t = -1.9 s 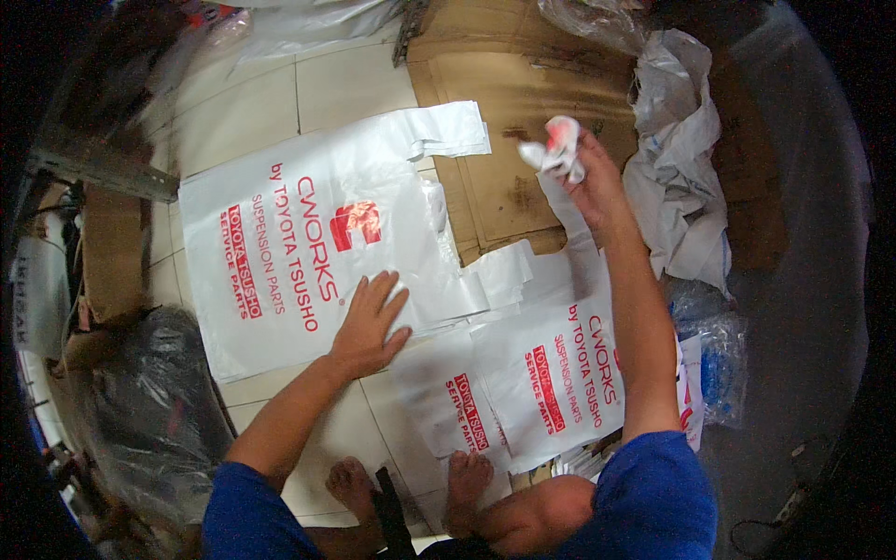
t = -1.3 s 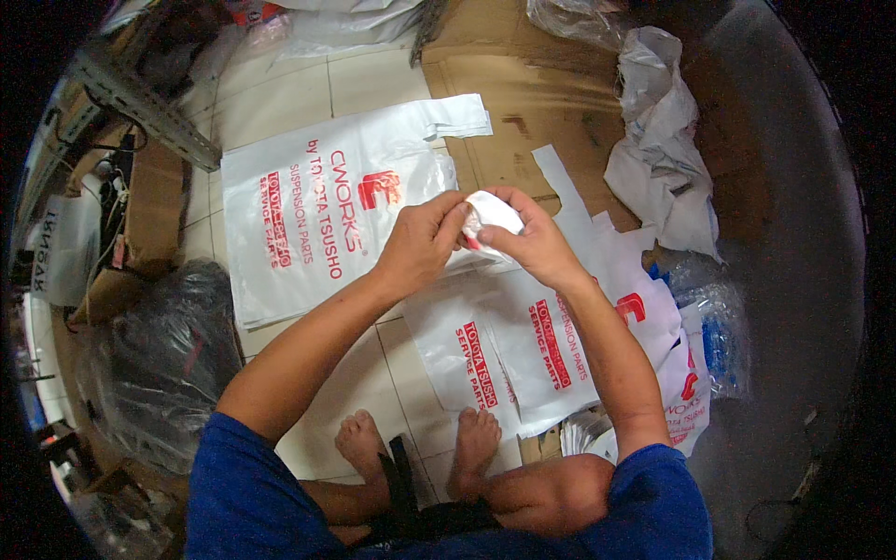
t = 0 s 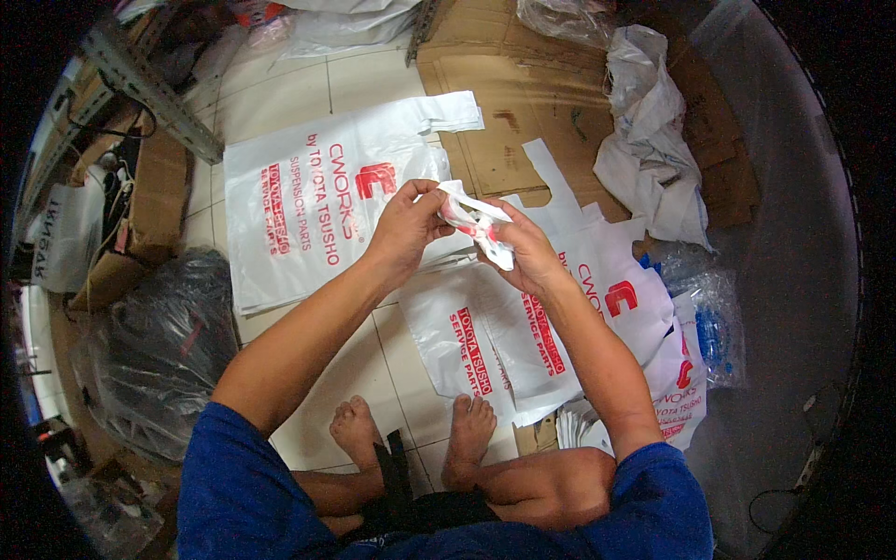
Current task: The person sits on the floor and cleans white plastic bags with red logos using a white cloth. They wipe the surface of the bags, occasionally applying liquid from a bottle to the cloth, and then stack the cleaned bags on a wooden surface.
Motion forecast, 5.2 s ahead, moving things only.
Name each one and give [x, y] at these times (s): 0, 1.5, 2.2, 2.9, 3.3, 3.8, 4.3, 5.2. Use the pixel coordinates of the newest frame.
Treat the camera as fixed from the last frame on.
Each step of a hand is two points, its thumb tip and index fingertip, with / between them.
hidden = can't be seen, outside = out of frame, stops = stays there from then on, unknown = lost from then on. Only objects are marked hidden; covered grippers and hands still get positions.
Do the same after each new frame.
white cloth with red stains: [476, 221] [490, 243] [420, 223] [436, 173] [423, 192] [448, 147] [446, 159] [560, 127]
left hand: [442, 190]/[441, 189] [431, 291]/[430, 262] [436, 293]/[434, 254] [436, 299]/[435, 255] unknown
right hand: [490, 229]/[476, 203] [483, 242]/[485, 239] [429, 224]/[429, 218] [441, 181]/[440, 175] [432, 197]/[432, 193] [453, 149]/[456, 143] [449, 156]/[450, 150] [550, 115]/[556, 117]

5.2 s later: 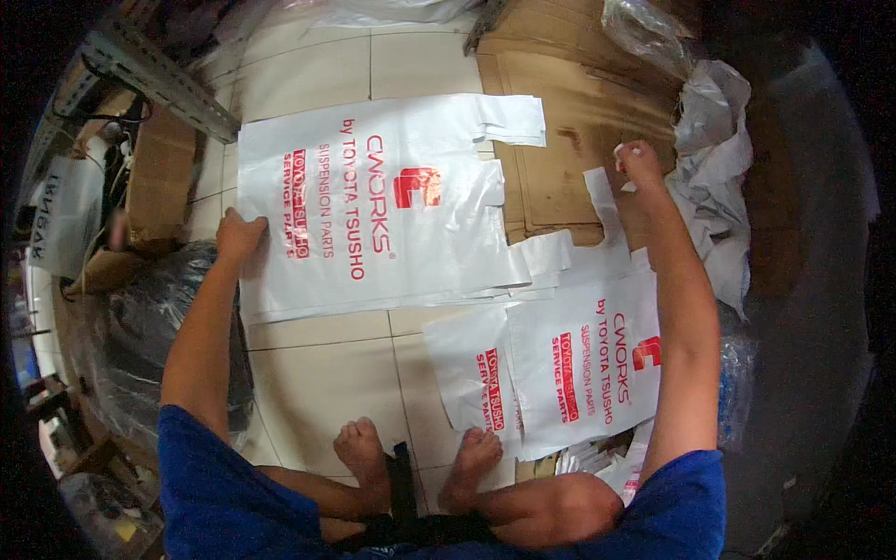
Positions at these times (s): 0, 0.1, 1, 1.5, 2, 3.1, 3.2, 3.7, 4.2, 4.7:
white cloth with red stains: [622, 158] [621, 155] [622, 98] [622, 98] hidden hidden hidden hidden hidden hidden
stack of white plastic bags with red logos: [372, 207] [367, 210] [361, 214] [215, 308] hidden hidden hidden hidden hidden hidden
left hand: [260, 229]/[231, 223] [261, 225]/[233, 220] [267, 186]/[285, 187] unknown
right hand: [613, 141]/[617, 143] [623, 133]/[628, 134] [456, 309]/[455, 325] [406, 382]/[354, 408] unknown

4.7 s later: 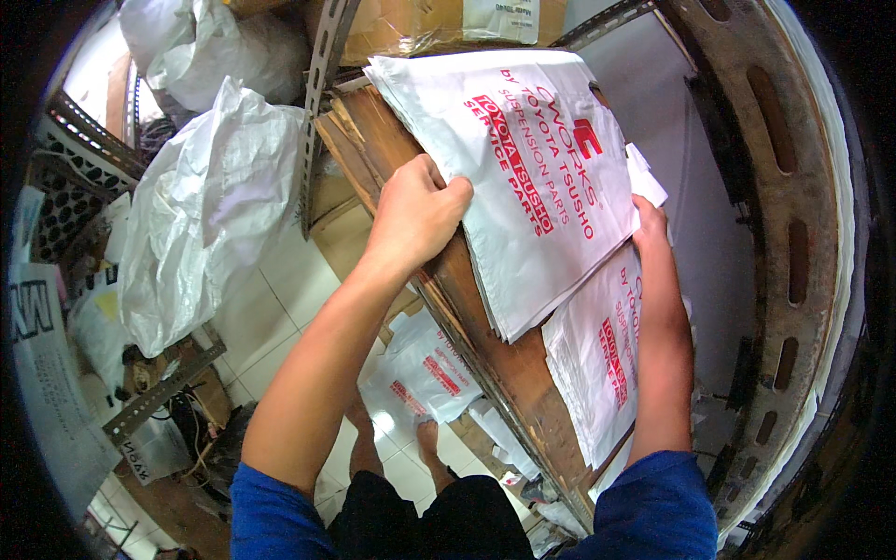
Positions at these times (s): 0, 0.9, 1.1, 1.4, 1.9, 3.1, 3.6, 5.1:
stack of white plastic bags with red logos: [529, 175] [512, 177] [515, 181] [516, 177] [544, 166] [522, 159] [522, 160] [558, 289]
left hand: [456, 183]/[441, 187] [421, 172]/[383, 127] [431, 198]/[375, 152] [444, 209]/[386, 161] [453, 221]/[372, 170] [451, 212]/[363, 172] [450, 210]/[363, 173] [526, 373]/[468, 356]
right hand: [632, 192]/[632, 188] [560, 169]/[577, 146] [602, 143]/[617, 132] [618, 114]/[632, 114] [614, 106]/[611, 122] [615, 106]/[603, 124] [618, 109]/[607, 125] [633, 422]/[647, 404]

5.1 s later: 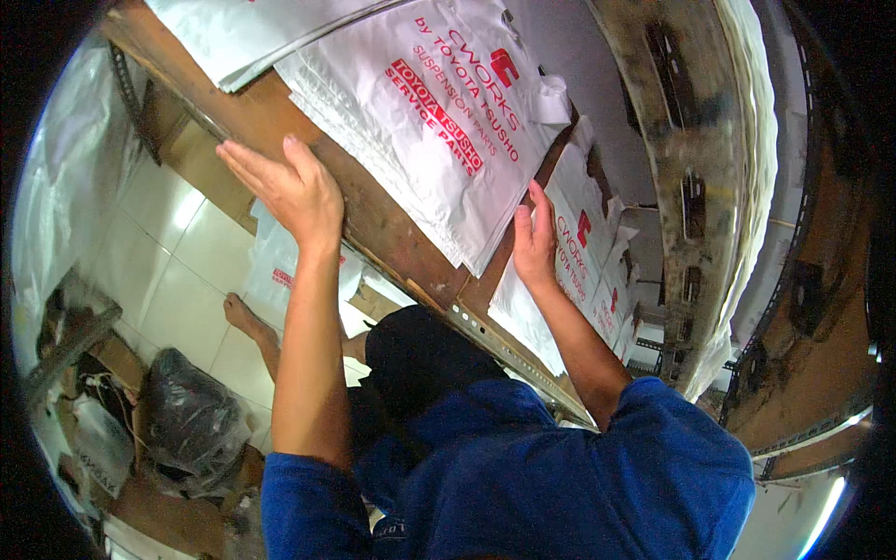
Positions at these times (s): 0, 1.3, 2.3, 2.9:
left hand: [291, 136]/[226, 145] [302, 150]/[235, 148] [294, 146]/[251, 151] [311, 344]/[294, 342]
right hand: [517, 210]/[530, 185] [387, 231]/[402, 161] [371, 258]/[347, 215] [407, 200]/[415, 148]

